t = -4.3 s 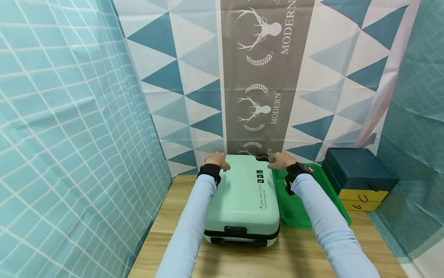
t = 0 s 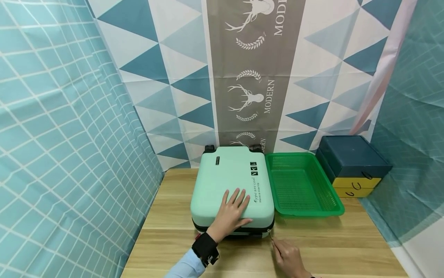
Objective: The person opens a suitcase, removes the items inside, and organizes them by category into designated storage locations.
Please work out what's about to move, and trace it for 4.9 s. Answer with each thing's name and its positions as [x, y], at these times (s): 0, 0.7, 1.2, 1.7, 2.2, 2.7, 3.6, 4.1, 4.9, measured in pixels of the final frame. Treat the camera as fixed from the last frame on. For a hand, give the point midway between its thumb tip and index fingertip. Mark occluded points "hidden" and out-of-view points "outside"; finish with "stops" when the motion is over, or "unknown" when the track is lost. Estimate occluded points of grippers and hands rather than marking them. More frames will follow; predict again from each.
left hand: [247, 211] [248, 211] [247, 211] [233, 223] [220, 238] [220, 240] [216, 238] [212, 238] [198, 236]
right hand: [270, 245] [246, 247] [230, 249] [229, 252] [223, 249] [217, 249] [228, 207] stops

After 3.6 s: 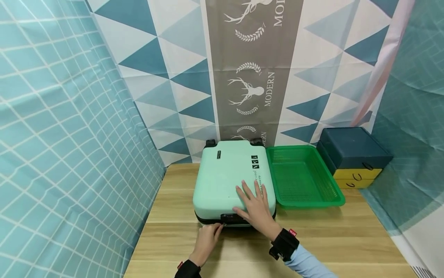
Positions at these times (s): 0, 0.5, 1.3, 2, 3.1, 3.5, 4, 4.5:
mint green suitcase: [234, 185] [234, 184] [234, 184] [234, 183] [233, 184] [232, 186] [229, 188] [223, 189]
left hand: [219, 231] [215, 231] [200, 229] [191, 227] [187, 223] [188, 232] [192, 242] [205, 247]
right hand: [230, 201] [232, 203] [232, 203] [232, 203] [233, 206] [236, 207] [240, 204] [248, 193]

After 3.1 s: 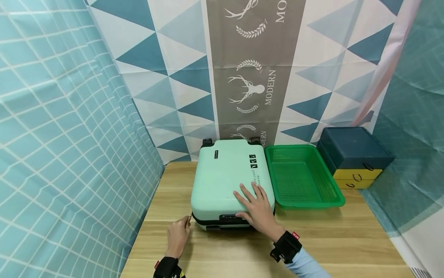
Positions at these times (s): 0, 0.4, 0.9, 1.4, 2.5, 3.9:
mint green suitcase: [232, 184] [231, 186] [228, 188] [222, 188] [221, 183] [221, 180]
left hand: [185, 223] [186, 232] [191, 242] [203, 247] [227, 239] [235, 234]
right hand: [232, 206] [235, 207] [239, 204] [247, 192] [258, 182] [231, 201]

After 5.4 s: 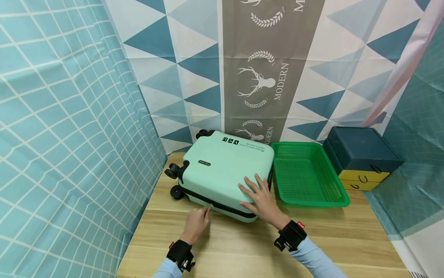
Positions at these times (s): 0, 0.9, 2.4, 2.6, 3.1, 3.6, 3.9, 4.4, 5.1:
left hand: [205, 213] [192, 210] [186, 217] [186, 217] [187, 217] [192, 221] [201, 229] [215, 232] [221, 233]
right hand: [236, 196] [246, 195] [257, 188] [256, 189] [258, 190] [261, 188] [264, 181] [264, 173] [256, 181]

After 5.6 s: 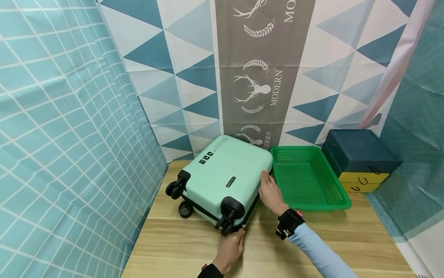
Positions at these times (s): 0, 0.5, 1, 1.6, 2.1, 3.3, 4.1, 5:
mint green suitcase: [225, 180] [227, 180] [226, 180] [227, 181] [229, 182] [235, 185] stops
left hand: [241, 236] [252, 232] [251, 232] [244, 236] [242, 238] [203, 231] [190, 233] [190, 210]
right hand: [259, 179] [246, 184] [235, 196] [235, 196] [239, 198] [257, 196] [262, 195] [266, 195]

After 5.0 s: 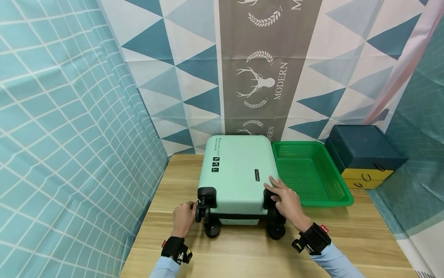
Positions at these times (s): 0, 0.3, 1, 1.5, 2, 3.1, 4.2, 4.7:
mint green suitcase: [239, 181] [242, 181] [242, 182] [239, 181] [229, 175] [209, 178] [205, 183] [205, 187]
left hand: [191, 206] [193, 207] [202, 200] [200, 202] [191, 203] [168, 200] [153, 207] [158, 215]
right hand: [269, 192] [270, 191] [275, 181] [272, 177] [257, 164] [230, 185] [255, 212] [256, 213]

